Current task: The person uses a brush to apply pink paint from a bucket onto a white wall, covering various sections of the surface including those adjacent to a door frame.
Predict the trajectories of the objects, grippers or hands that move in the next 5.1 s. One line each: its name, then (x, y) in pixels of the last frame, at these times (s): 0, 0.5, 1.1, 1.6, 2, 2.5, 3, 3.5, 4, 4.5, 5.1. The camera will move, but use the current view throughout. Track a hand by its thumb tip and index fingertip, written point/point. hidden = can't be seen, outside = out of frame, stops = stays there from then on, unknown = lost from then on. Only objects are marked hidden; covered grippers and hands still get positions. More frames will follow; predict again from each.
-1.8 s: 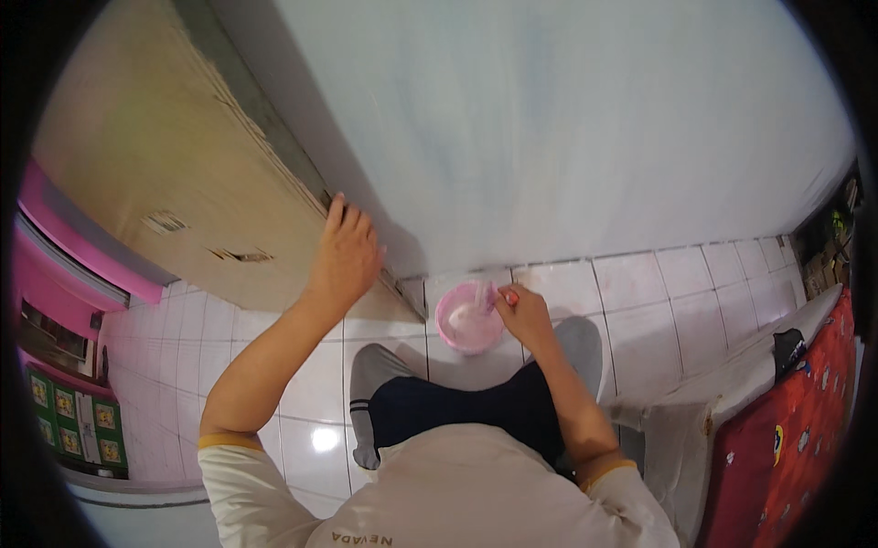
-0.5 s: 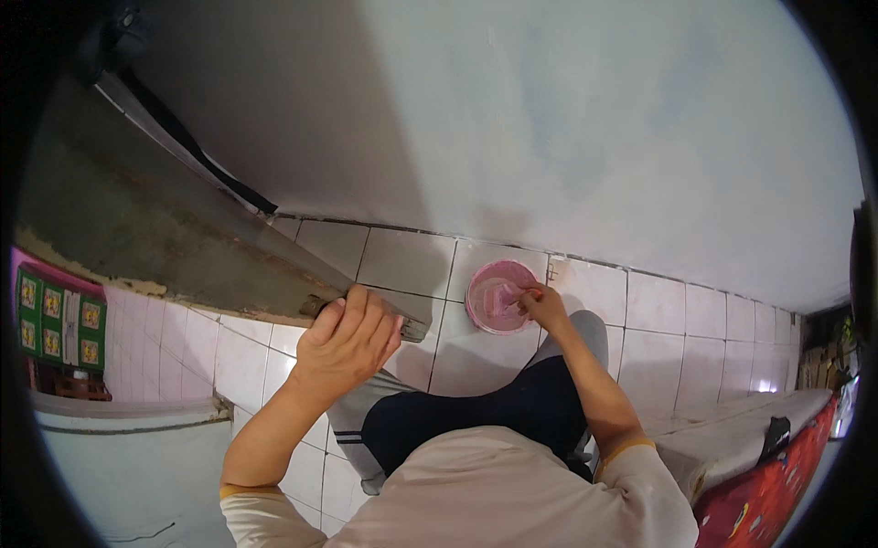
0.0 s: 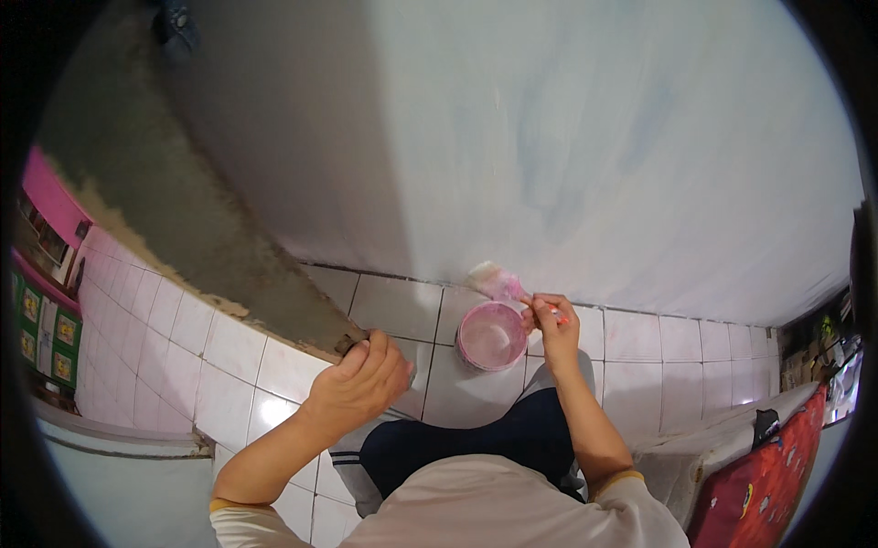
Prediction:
pink paintbrush with orange handle: (510, 288) (471, 143) (472, 165) (463, 137) (469, 113) (482, 197) (576, 91) (494, 333) (483, 336) (495, 343) (636, 241)
worn beige wooden door: (171, 199) (236, 154) (266, 149) (261, 146) (253, 140) (256, 136) (205, 158) (215, 279) (224, 266) (193, 218) (210, 147)
left hand: (401, 364)/(387, 356) (399, 372)/(391, 362) (389, 381)/(393, 367) (385, 383)/(393, 369) (387, 385)/(394, 371) (394, 378)/(394, 368) (408, 370)/(397, 360) (403, 364)/(392, 355) (407, 356)/(398, 346) (417, 351)/(401, 343) (428, 338)/(411, 327)
right hand: (538, 301)/(533, 299) (482, 121)/(496, 140) (467, 125)/(485, 145) (461, 97)/(481, 117) (470, 74)/(486, 96) (478, 164)/(495, 178) (623, 67)/(614, 92) (490, 330)/(498, 336) (487, 343)/(485, 342) (507, 341)/(507, 340) (674, 255)/(662, 254)

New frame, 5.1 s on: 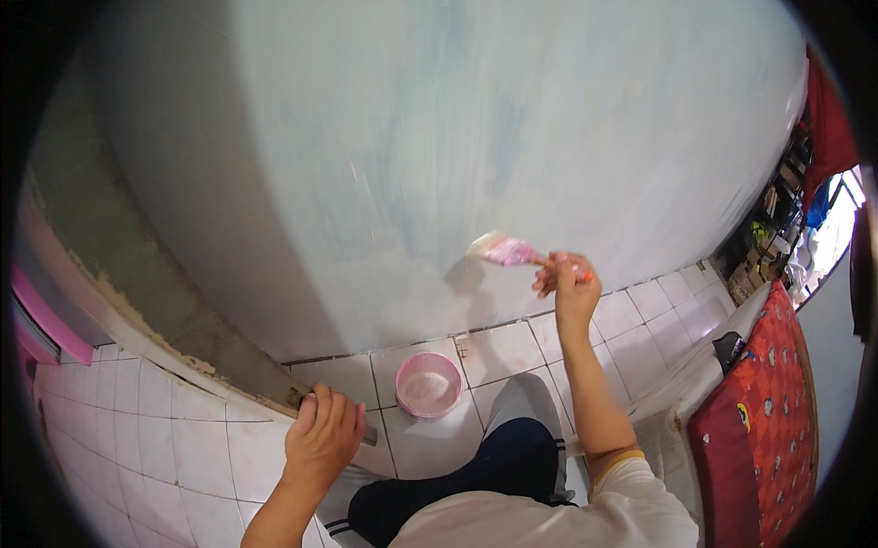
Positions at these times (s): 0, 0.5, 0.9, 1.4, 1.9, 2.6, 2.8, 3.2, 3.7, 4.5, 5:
pink paintbrush with orange handle: (519, 253) (538, 97) (516, 177) (534, 141) (552, 78) (428, 380) (430, 389) (427, 405) (426, 387) (451, 380) (491, 319)
worn beige wooden door: (123, 281) (129, 253) (119, 258) (114, 255) (114, 267) (167, 377) (175, 382) (194, 383) (193, 378) (150, 347) (135, 275)
left hand: (358, 406)/(339, 402) (358, 403)/(341, 399) (357, 414)/(340, 410) (357, 416)/(339, 409) (360, 412)/(343, 408) (350, 417)/(337, 412) (347, 419)/(336, 414) (343, 418)/(330, 413) (345, 409)/(331, 406) (354, 400)/(339, 398) (361, 386)/(344, 382)
right hand: (559, 252)/(548, 255) (563, 67)/(562, 98) (525, 139)/(534, 168) (543, 81)/(553, 112) (576, 36)/(578, 74) (426, 384)/(428, 381) (429, 392)/(433, 392) (425, 400)/(428, 400) (427, 397)/(426, 394) (479, 366)/(471, 372) (532, 329)/(519, 326)

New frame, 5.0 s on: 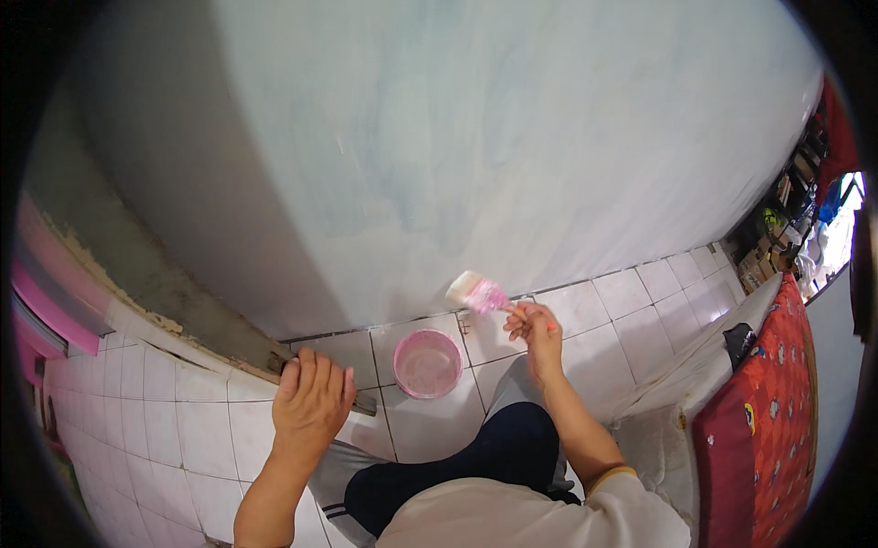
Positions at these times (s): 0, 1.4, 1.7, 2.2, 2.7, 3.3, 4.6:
pink paintbrush with orange handle: (490, 297) (542, 8) (576, 37) (494, 259) (435, 243) (438, 217) (566, 149)
worn beige wooden door: (117, 267) (118, 206) (119, 207) (104, 208) (121, 247) (193, 217) (99, 247)
left hand: (347, 370)/(329, 366) (349, 369)/(332, 370) (349, 369)/(332, 370) (350, 374)/(331, 376) (334, 382)/(322, 384) (350, 385)/(338, 376) (346, 396)/(329, 398)
right hand: (532, 308)/(519, 305) outside/(565, 11) (588, 68)/(594, 61) (498, 260)/(505, 260) (448, 244)/(455, 246) (462, 202)/(461, 213) (586, 127)/(585, 144)

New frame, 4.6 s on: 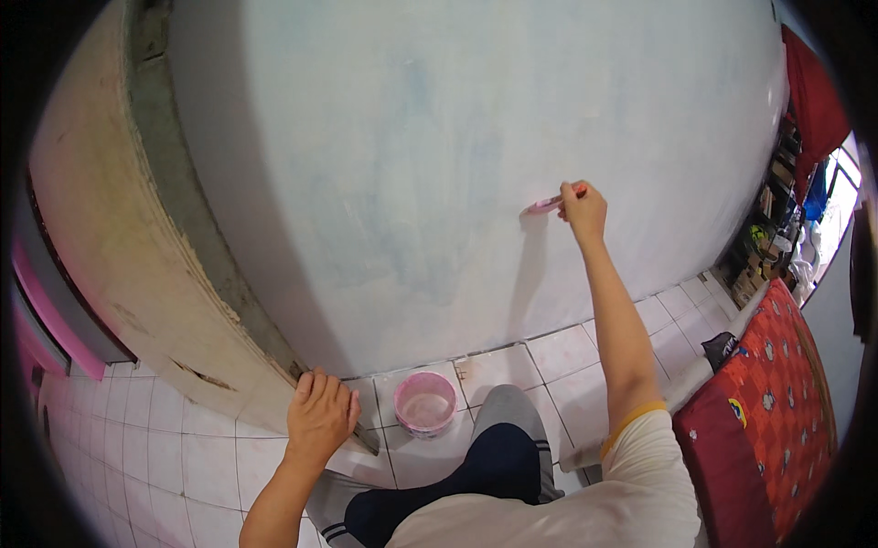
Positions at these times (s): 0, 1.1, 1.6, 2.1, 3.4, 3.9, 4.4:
pink paintbrush with orange handle: (549, 204) (418, 82) (447, 26) (438, 206) (433, 401) (439, 405) (449, 395)
worn beige wooden door: (144, 247) (135, 234) (142, 240) (152, 250) (65, 274) hidden hidden
left hand: (355, 394)/(340, 394) (353, 392)/(338, 394) (356, 393)/(342, 394) (353, 402)/(339, 402) (348, 463)/(334, 459) (414, 435)/(414, 437) (406, 423)/(408, 429)
right hand: (565, 184)/(565, 199) (417, 116)/(427, 108) (443, 58)/(449, 43) (452, 235)/(450, 222) (436, 397)/(440, 392) (437, 408)/(440, 401) (452, 396)/(458, 398)

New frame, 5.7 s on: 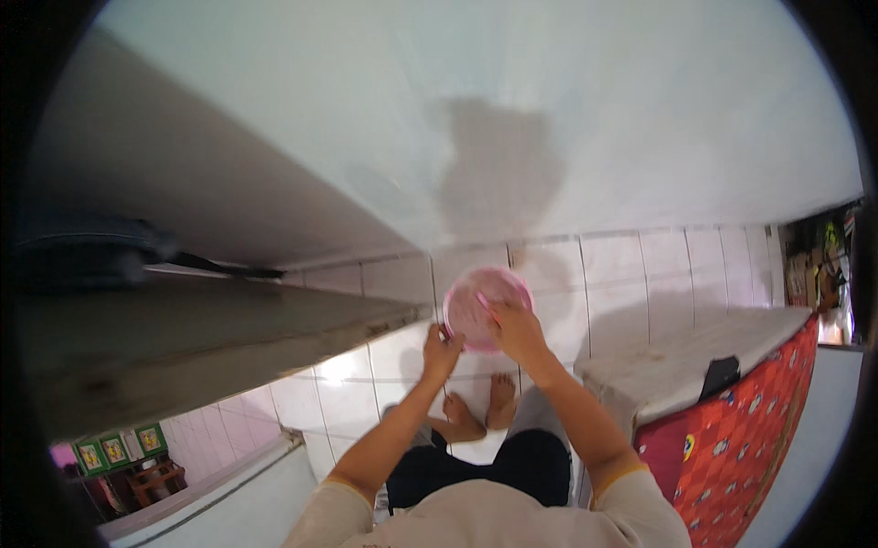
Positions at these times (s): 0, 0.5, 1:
pink paintbrush with orange handle: (484, 303) (545, 340) hidden
small pink paint bucket: (486, 308) (507, 319) (477, 344)
left hand: (460, 334)/(448, 333) (450, 328)/(437, 328) (433, 342)/(419, 338)
right hand: (490, 315)/(489, 304) (617, 377)/(596, 361) unknown

